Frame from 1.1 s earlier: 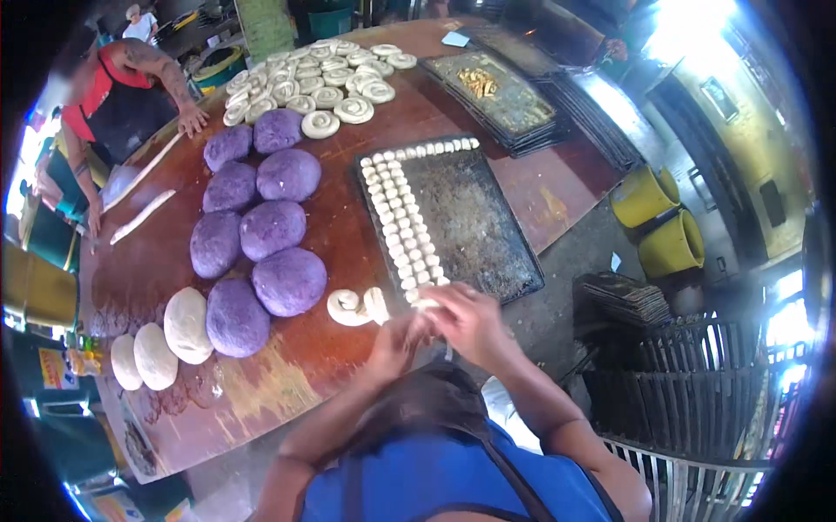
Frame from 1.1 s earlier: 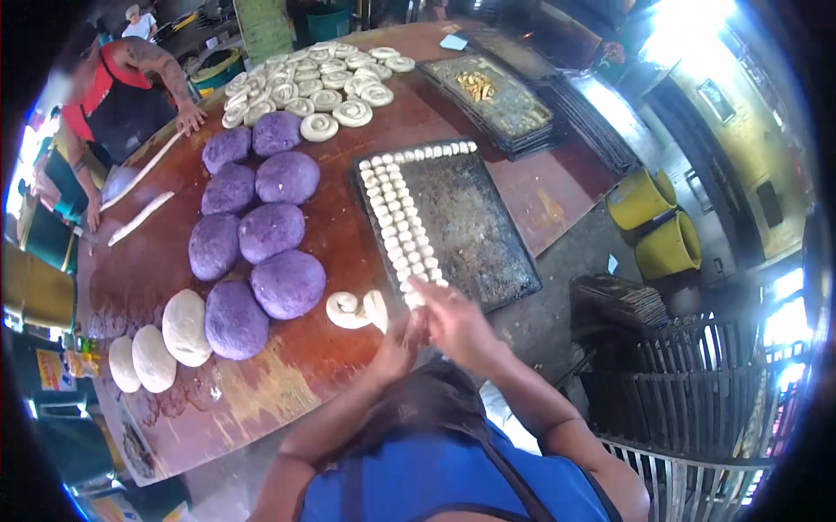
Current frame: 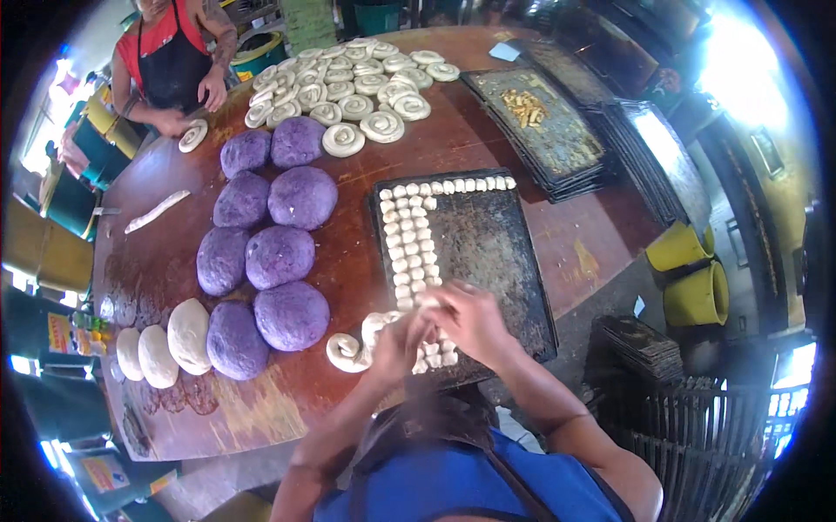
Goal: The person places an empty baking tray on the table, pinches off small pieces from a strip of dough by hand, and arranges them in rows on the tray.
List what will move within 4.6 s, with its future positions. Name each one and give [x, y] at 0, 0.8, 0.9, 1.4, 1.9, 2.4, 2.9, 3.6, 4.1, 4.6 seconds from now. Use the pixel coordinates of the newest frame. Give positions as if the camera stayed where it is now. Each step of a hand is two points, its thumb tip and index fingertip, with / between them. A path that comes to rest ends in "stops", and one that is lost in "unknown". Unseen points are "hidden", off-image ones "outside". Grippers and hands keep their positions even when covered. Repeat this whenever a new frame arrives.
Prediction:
coiled white dough strip: [366, 342] [365, 316] [365, 325] [362, 349] [372, 324] [359, 353] [362, 337] [358, 354] [364, 343] [354, 356]
small white dough piece: [428, 303] [429, 211] stops
small white dough piece: hidden hidden hidden hidden hidden hidden hidden [410, 317] [442, 248] [438, 245]
left hand: [427, 324]/[428, 316] [361, 297]/[365, 289] [385, 300]/[377, 278] [431, 322]/[439, 319] [367, 307]/[374, 302] [423, 325]/[430, 328] [405, 319]/[407, 323] [418, 327]/[426, 311] [408, 328]/[411, 334] [422, 347]/[426, 328]
right hand: [427, 325]/[421, 302] [425, 223]/[431, 208] [423, 266]/[427, 239] [419, 300]/[423, 290] [430, 224]/[434, 214] [419, 332]/[417, 305] [438, 244]/[442, 241] [417, 327]/[419, 311] [437, 254]/[442, 248] [424, 341]/[421, 322]

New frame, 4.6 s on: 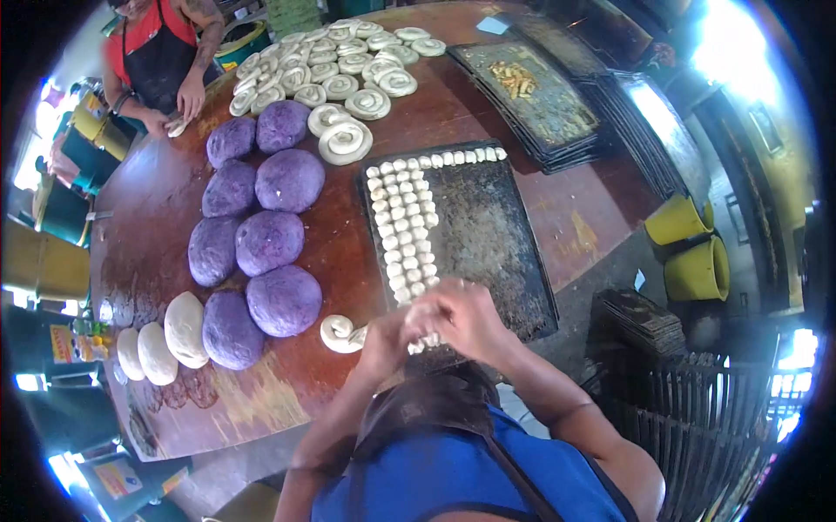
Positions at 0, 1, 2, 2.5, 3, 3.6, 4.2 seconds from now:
coiled white dough strip: [350, 337] [347, 327] [356, 322] [349, 339] [356, 309] [353, 336] [359, 317]
small white dough piece: [421, 313] [436, 230] stops
small white dough piece: hidden hidden hidden hidden hidden [415, 334] [449, 282]
left hand: [419, 325]/[423, 305] [390, 316]/[389, 292] [392, 319]/[396, 313] [412, 317]/[423, 307] [378, 309]/[387, 315] [416, 342]/[422, 321] [362, 308]/[382, 303]
right hand: [419, 318]/[416, 299] [423, 291]/[427, 263] [436, 250]/[440, 238] [407, 331]/[401, 304] [445, 275]/[449, 265] [420, 345]/[419, 328] [448, 287]/[454, 278]

